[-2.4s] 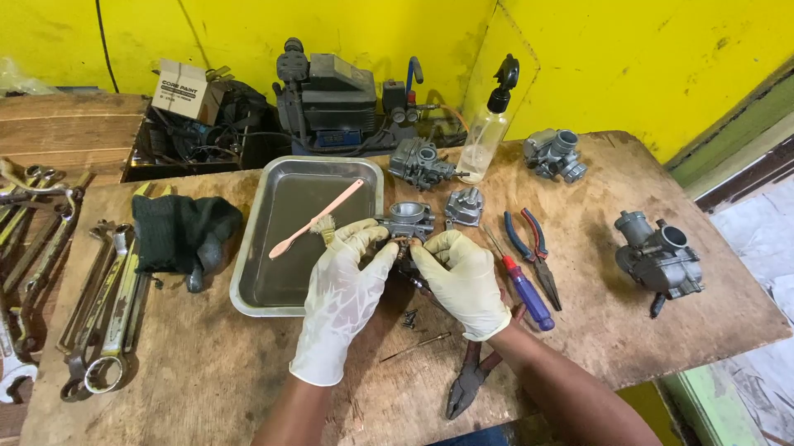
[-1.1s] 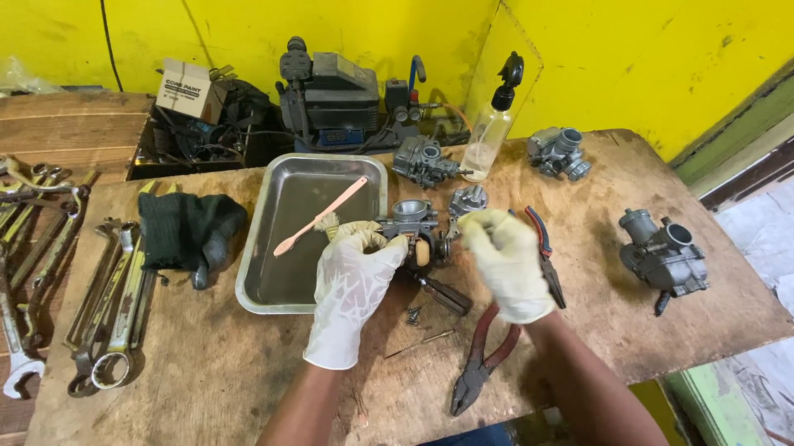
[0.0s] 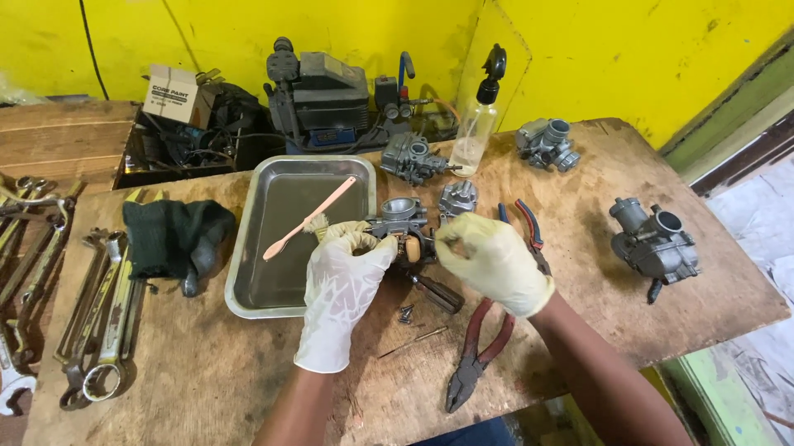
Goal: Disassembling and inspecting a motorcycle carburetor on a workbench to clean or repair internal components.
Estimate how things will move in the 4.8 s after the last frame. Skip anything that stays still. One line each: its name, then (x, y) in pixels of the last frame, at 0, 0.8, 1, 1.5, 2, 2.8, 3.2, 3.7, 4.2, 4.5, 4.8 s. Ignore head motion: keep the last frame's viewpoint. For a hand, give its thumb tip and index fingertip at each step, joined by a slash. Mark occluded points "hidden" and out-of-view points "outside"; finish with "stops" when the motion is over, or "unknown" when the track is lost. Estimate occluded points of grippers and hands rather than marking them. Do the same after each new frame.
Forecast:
thin metal float pin: (431, 239) (410, 233) (409, 234) (409, 233) (405, 235) (412, 233) (417, 233) (417, 234) (412, 232) hidden hidden
left hand: (398, 245)/(383, 256) (398, 244)/(384, 257) (398, 242)/(382, 256) (402, 241)/(383, 256) (401, 243)/(381, 255) (401, 246)/(384, 260) (393, 249)/(385, 255) (395, 243)/(382, 255) (394, 237)/(380, 252) (394, 233)/(380, 248) (380, 237)/(380, 255)
right hand: (433, 245)/(438, 242) (421, 232)/(425, 237) (417, 231)/(420, 234) (416, 233)/(419, 233) (406, 234)/(408, 238) (416, 239)/(415, 231) (410, 234)/(419, 226) (412, 235)/(417, 233) (411, 233)/(412, 228) (401, 238)/(407, 223) (396, 254)/(402, 230)

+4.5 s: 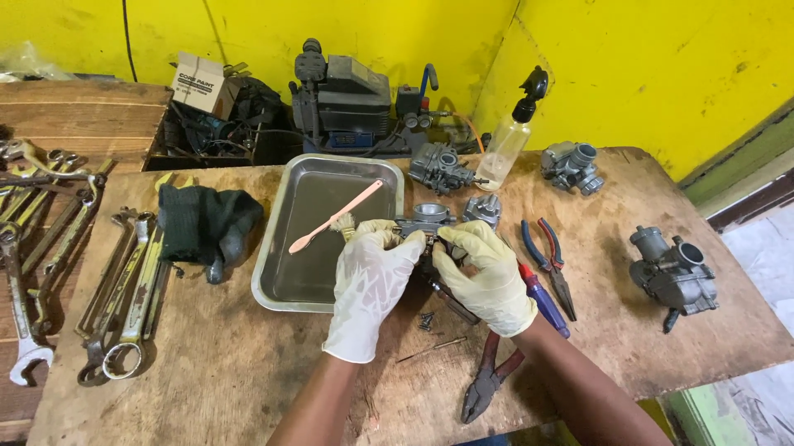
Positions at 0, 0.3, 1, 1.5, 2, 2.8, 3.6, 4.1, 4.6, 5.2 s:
left hand: (426, 239)/(409, 253) (411, 242)/(408, 260) (404, 252)/(413, 235) (414, 259)/(416, 235) (428, 244)/(419, 230) (431, 247)/(420, 230) (431, 234)/(419, 221) (433, 237)/(416, 215) (419, 230)/(410, 218) (421, 241)/(412, 215)
right hand: (432, 245)/(440, 230) (424, 260)/(434, 236) (440, 248)/(457, 210) (437, 241)/(462, 208) (433, 248)/(455, 214) (440, 215)/(453, 221) (445, 220)/(442, 222) (461, 246)/(447, 228) (450, 254)/(439, 244) (444, 259)/(444, 237)

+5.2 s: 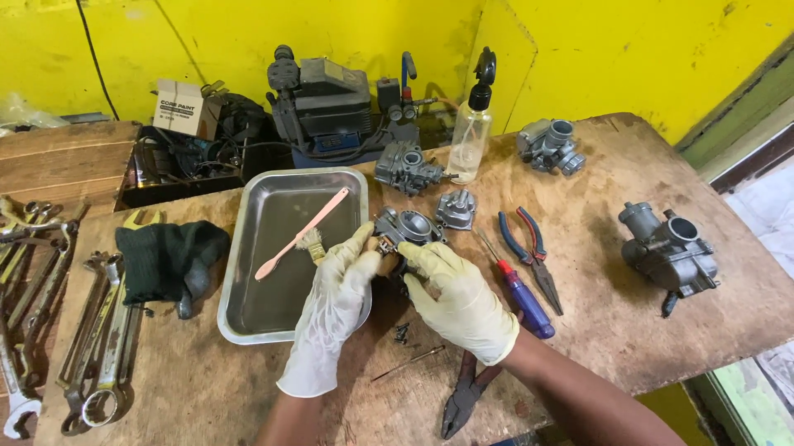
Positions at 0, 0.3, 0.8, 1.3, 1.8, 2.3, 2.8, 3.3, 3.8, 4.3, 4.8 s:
left hand: (378, 255)/(373, 226) (396, 281)/(369, 224) (395, 280)/(374, 230) (397, 279)/(384, 261) (394, 272)/(377, 241) (390, 278)/(370, 234) (389, 282)/(371, 234) (398, 280)/(372, 238) (399, 281)/(372, 232) stops
right hand: (405, 270)/(399, 249) (411, 258)/(402, 236) (404, 262)/(402, 249) (417, 260)/(404, 242) (412, 255)/(402, 242) (404, 258)/(393, 248) (404, 259)/(377, 226) (394, 259)/(401, 247) (399, 265)/(372, 233) (412, 266)/(377, 235) (389, 235)/(387, 211)

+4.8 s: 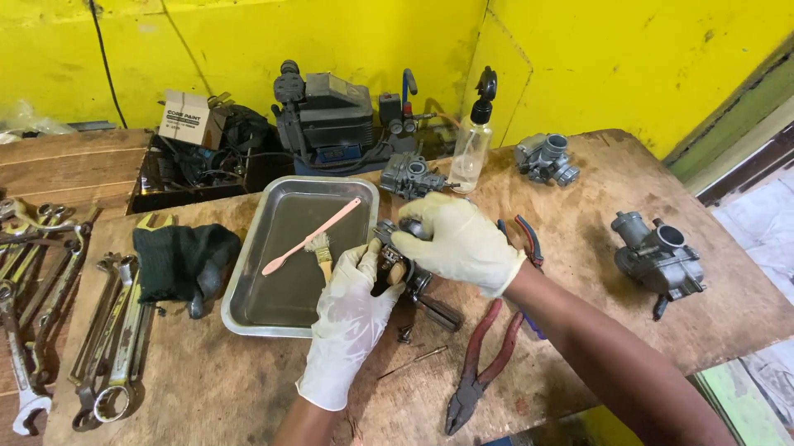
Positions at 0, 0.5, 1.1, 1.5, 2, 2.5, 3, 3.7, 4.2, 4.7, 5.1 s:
grey carburetor body with tan floats: (399, 250) (402, 250) (421, 266) (422, 273) (420, 271) (404, 262) (374, 247) (379, 248) (379, 247) (380, 245) (388, 251)
screwdriver with purple and red handle: (532, 325) hidden hidden hidden hidden hidden (516, 290) (529, 279) (451, 314) (454, 308) (517, 282)
left hand: (400, 280)/(376, 235) (404, 286)/(379, 238) (446, 325)/(388, 227) (432, 302)/(393, 243) (427, 294)/(387, 242) (428, 307)/(393, 240) (386, 261)/(363, 240) (378, 266)/(364, 234) (383, 273)/(373, 231) (382, 269)/(371, 232) (397, 277)/(374, 239)
right hand: (396, 236)/(394, 215) (395, 260)/(398, 217) (414, 303)/(427, 250) (442, 311)/(451, 266) (438, 307)/(445, 260) (449, 251)/(431, 220) (483, 263)/(487, 253) (507, 294)/(536, 270) (436, 322)/(448, 301) (437, 319)/(454, 295) (503, 296)/(532, 260)

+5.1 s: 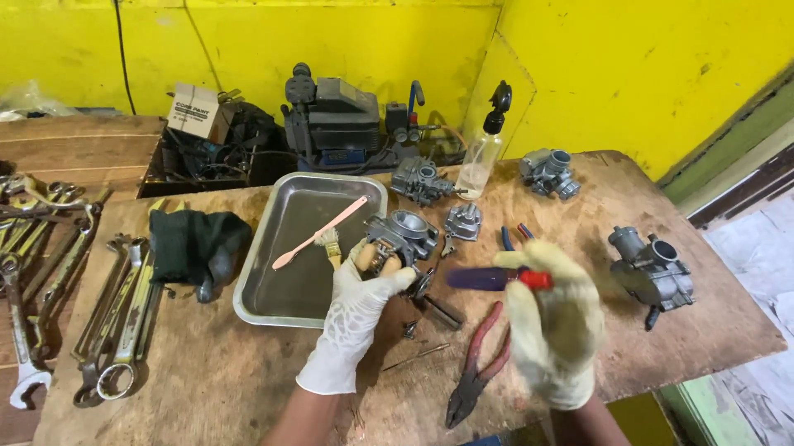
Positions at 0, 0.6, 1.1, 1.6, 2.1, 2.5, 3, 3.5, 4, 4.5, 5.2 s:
grey carburetor body with tan floats: (401, 247) (409, 253) (411, 257) (414, 257) (412, 263) (417, 265) (413, 265) (414, 267) (417, 270) (420, 274) (432, 263)
screwdriver with purple and red handle: (527, 279) (494, 301) (493, 291) (497, 286) hidden hidden hidden (561, 333) stops
left hand: (409, 271)/(387, 235) (430, 288)/(381, 230) (440, 293)/(395, 234) (436, 293)/(393, 235) (429, 297)/(391, 232) (427, 305)/(401, 239) (430, 304)/(408, 239) (431, 294)/(407, 241) (435, 309)/(417, 245) (429, 296)/(410, 241) (391, 273)/(405, 223)
right hand: (516, 289)/(548, 254) (477, 305)/(486, 279) (487, 300)/(490, 279) (467, 277)/(465, 248) (427, 288)/(417, 258) (432, 288)/(422, 265) (426, 285)/(421, 245) (430, 287)/(416, 254) (431, 285)/(417, 258) (429, 311)/(437, 241) (435, 286)/(458, 231)

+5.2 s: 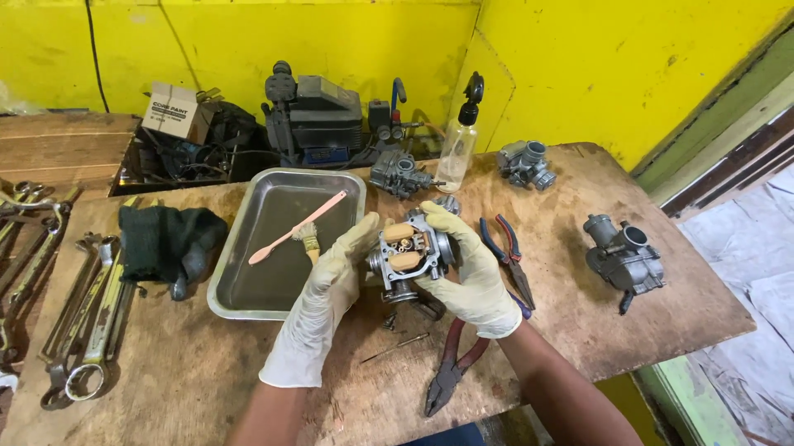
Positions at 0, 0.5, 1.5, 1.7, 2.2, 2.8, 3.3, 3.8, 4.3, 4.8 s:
grey carburetor body with tan floats: (408, 251) (448, 227) (413, 250) (391, 256) (290, 238) (298, 241) (257, 236) (190, 232) (262, 233) (258, 227)
left hand: (368, 263)/(382, 213) (323, 241)/(340, 196) (413, 319)/(380, 190) (410, 310)/(377, 210) (259, 237)/(254, 198) (267, 239)/(252, 215) (207, 232)/(217, 197) (126, 256)/(135, 200) (278, 260)/(200, 192) (261, 249)/(203, 197)
right hand: (409, 274)/(432, 219) (447, 241)/(472, 194) (412, 269)/(434, 208) (390, 277)/(412, 215) (477, 204)/(482, 180) (423, 268)/(428, 266) (414, 265)/(411, 260) (427, 258)/(408, 258) (417, 267)/(410, 264) (452, 230)/(440, 215)

